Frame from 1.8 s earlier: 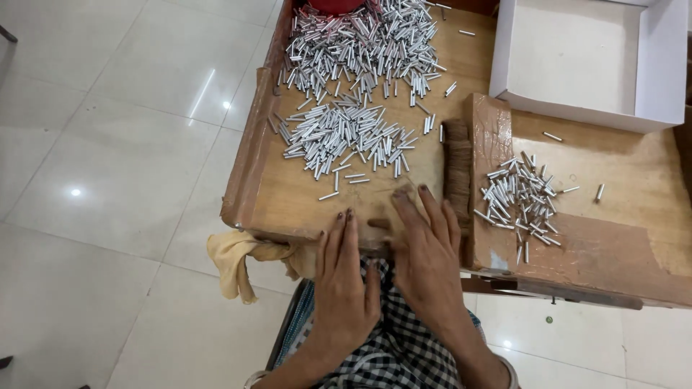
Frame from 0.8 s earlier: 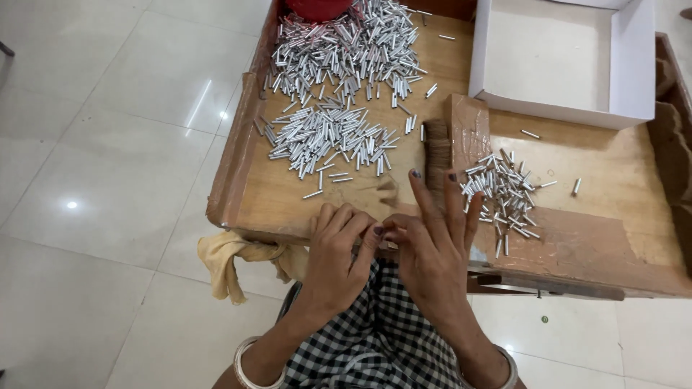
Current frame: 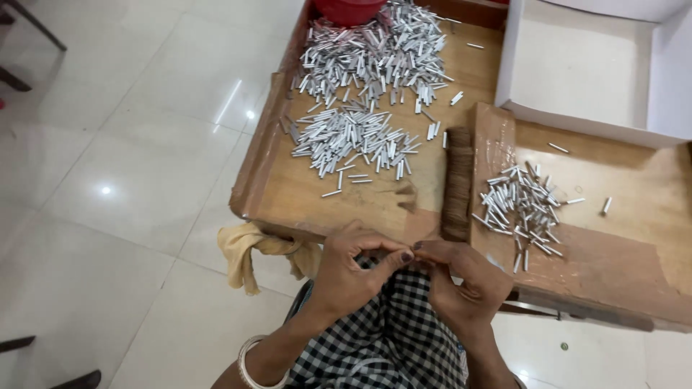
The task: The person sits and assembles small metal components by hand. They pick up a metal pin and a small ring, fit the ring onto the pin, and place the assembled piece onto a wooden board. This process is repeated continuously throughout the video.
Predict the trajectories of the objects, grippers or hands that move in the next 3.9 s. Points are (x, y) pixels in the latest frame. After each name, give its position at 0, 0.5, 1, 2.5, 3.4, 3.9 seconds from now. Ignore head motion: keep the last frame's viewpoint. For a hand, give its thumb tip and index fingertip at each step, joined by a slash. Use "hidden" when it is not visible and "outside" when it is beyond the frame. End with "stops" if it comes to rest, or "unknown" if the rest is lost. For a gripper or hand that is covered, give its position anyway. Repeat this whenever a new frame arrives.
small silver metal tube: (332, 193) (403, 247) (428, 251) hidden hidden hidden
small tuft of brown bristles: (414, 255) (412, 250) (434, 254) hidden hidden hidden
small tuft of brown bristles: hidden hidden hidden hidden (461, 252) (440, 256)
left hand: (404, 253)/(402, 246) (397, 241)/(392, 241) (421, 244)/(414, 246) (437, 267)/(432, 218) (454, 248)/(448, 242) (431, 257)/(432, 254)
right hand: (434, 254)/(425, 247) (422, 249)/(420, 243) (453, 255)/(447, 245) (457, 244)/(463, 238) (463, 259)/(483, 239) (460, 258)/(457, 252)

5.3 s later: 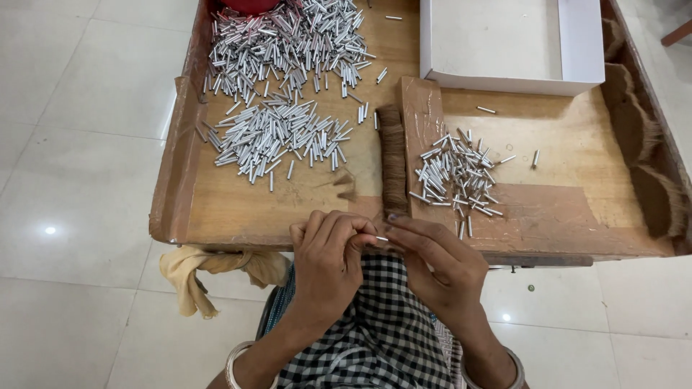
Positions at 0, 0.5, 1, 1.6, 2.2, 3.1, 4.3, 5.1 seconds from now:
small silver metal tube: (381, 239) (374, 236) (381, 243) (432, 214) hidden hidden hidden hidden
small silver metal tube: (291, 170) (291, 170) (291, 170) (291, 170) (291, 170) (291, 170) (385, 241) (377, 233)
small tuft of brown bristles: hidden hidden hidden hidden (393, 211) (403, 239) (396, 243) (383, 236)
left hand: (373, 233)/(367, 235) (363, 231)/(360, 233) (372, 239)/(368, 243) (396, 245)/(389, 220) (386, 223)/(385, 205) (394, 238)/(391, 236) (379, 238)/(374, 239) (369, 231)/(366, 228)
right hand: (399, 242)/(395, 227) (393, 241)/(384, 219) (398, 240)/(394, 234) (445, 223)/(445, 215) (396, 219)/(401, 213) (418, 237)/(418, 228) (405, 237)/(404, 234) (398, 240)/(389, 225)

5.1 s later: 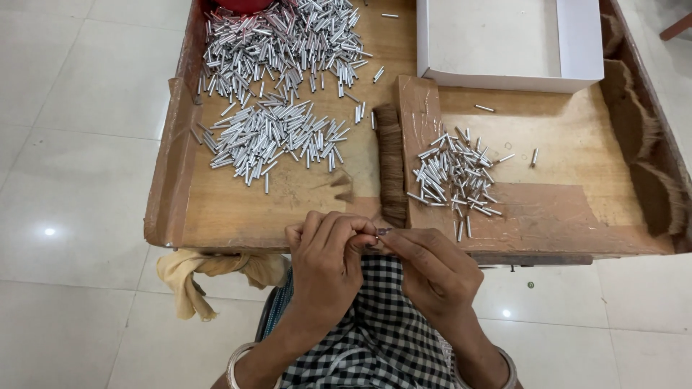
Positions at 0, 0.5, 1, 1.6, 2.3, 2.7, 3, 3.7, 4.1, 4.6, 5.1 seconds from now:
small silver metal tube: (376, 237) (373, 234) (389, 259) (446, 191) hidden hidden hidden hidden hidden hidden hidden
small silver metal tube: (266, 184) (266, 184) (266, 184) (266, 184) (266, 184) (266, 184) (266, 184) (266, 184) (266, 184) (333, 222) (383, 249)
small tuft of brown bristles: hidden hidden hidden hidden hidden (391, 215) (393, 219) (404, 241) (398, 252) (371, 239) (395, 252)
left hand: (368, 233)/(365, 230) (361, 238)/(363, 235) (374, 252)/(379, 255) (367, 198)/(375, 163) (359, 193)/(375, 157) (381, 226)/(386, 207) (384, 229)/(385, 219) (397, 240)/(396, 238) (390, 253)/(387, 247) (315, 221)/(312, 216) (373, 245)/(370, 247)
right hand: (398, 243)/(389, 227) (393, 253)/(389, 245) (408, 257)/(400, 259) (432, 189)/(433, 180) (399, 231)/(400, 217) (397, 226)/(402, 215) (398, 226)/(404, 216) (415, 240)/(412, 232) (406, 250)/(400, 244) (388, 240)/(382, 237) (410, 243)/(405, 243)

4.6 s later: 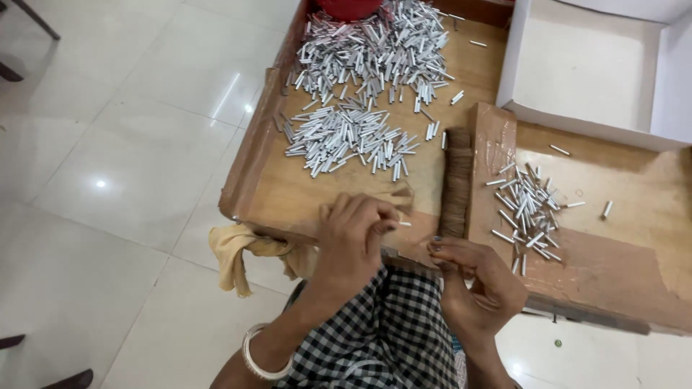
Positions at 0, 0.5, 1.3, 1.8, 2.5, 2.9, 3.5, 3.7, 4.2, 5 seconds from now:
small silver metal tube: (403, 224) (451, 261) (447, 251) (432, 253) (396, 230) (437, 251) (468, 264) hidden hidden hidden
small tuft of brown bristles: (431, 250) (454, 268) hidden hidden (406, 234) (439, 257) hidden hidden hidden hidden
small tuft of brown bristles: hidden hidden hidden hidden hidden hidden hidden hidden (451, 227) (463, 253)
left hand: (379, 219)/(379, 214) (432, 256)/(430, 257) (425, 246)/(426, 241) (417, 255)/(417, 247) (386, 230)/(384, 227) (420, 246)/(418, 248) (445, 264)/(441, 258) (447, 272)/(441, 223) (443, 234)/(445, 219) (454, 250)/(454, 248)
right hand: (447, 255)/(444, 250) (470, 263)/(468, 262) (458, 260)/(456, 244) (442, 250)/(437, 248) (411, 238)/(410, 220) (444, 258)/(443, 247) (484, 270)/(481, 264) (478, 247)/(485, 239) (456, 235)/(462, 227) (483, 261)/(481, 247)

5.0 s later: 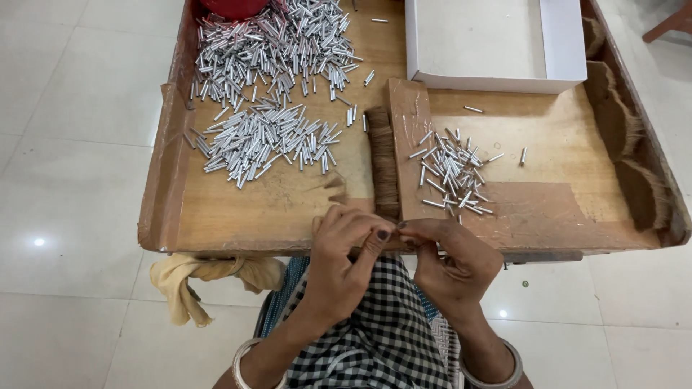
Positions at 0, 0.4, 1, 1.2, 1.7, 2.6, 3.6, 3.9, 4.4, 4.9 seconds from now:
small silver metal tube: (263, 171) (263, 171) (367, 238) (376, 244) (376, 237) (389, 237) hidden hidden hidden hidden
small tuft of brown bristles: (396, 231) (375, 240) (375, 238) (384, 245) (387, 239) hidden hidden hidden hidden hidden
small tuft of brown bristles: hidden hidden hidden hidden hidden hidden (392, 225) (392, 231) (385, 244) (375, 236)
left hand: (385, 231)/(386, 228) (365, 239)/(362, 236) (352, 232)/(350, 233) (366, 241)/(360, 242) (364, 232)/(359, 231) (371, 239)/(368, 227) (383, 222)/(384, 208) (389, 233)/(386, 227) (374, 242)/(372, 235) (292, 194)/(291, 187)
right hand: (417, 233)/(410, 221) (395, 236)/(385, 229) (387, 238)/(385, 233) (391, 239)/(392, 236) (395, 239)/(390, 224) (410, 232)/(402, 239) (402, 231)/(407, 224) (398, 241)/(402, 221) (393, 239)/(388, 232) (392, 235)/(381, 230)

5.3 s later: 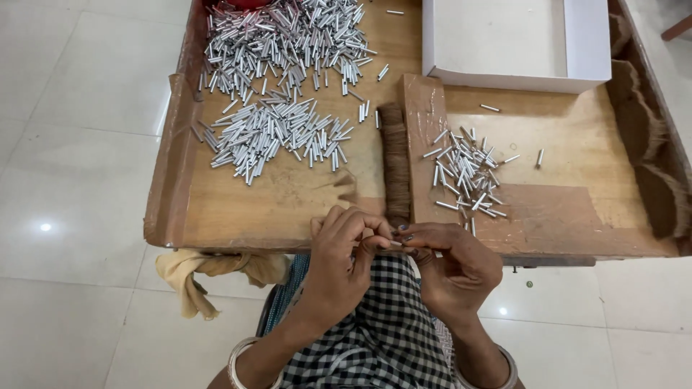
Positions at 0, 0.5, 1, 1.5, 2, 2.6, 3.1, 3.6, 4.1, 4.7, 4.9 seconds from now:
small silver metal tube: (395, 243) (394, 233) (389, 230) (380, 231) (396, 252) hidden hidden hidden hidden hidden hidden
small silver metal tube: hidden hidden hidden hidden hidden hidden hidden hidden hidden (323, 174) (360, 202)
small tuft of brown bristles: (405, 246) (407, 236) (402, 232) (395, 230) hidden hidden hidden hidden hidden hidden hidden
small tuft of brown bristles: hidden hidden hidden hidden hidden hidden (400, 211) (416, 229) (406, 243) (415, 239) (400, 235)
left hand: (384, 239)/(383, 239) (375, 230)/(377, 226) (374, 228)/(372, 224) (370, 233)/(370, 229) (385, 246)/(385, 248) (399, 260)/(378, 209) (394, 220)/(392, 207) (406, 229)/(401, 224) (401, 243)/(401, 238) (321, 178)/(310, 173) (351, 202)/(346, 198)
right hand: (410, 240)/(415, 237) (418, 240)/(415, 221) (408, 236)/(405, 211) (403, 254)/(406, 235) (414, 251)/(409, 244) (412, 221)/(419, 213) (403, 219)/(409, 212) (422, 234)/(431, 215) (420, 242)/(418, 234) (436, 237)/(425, 229) (413, 238)/(408, 233)

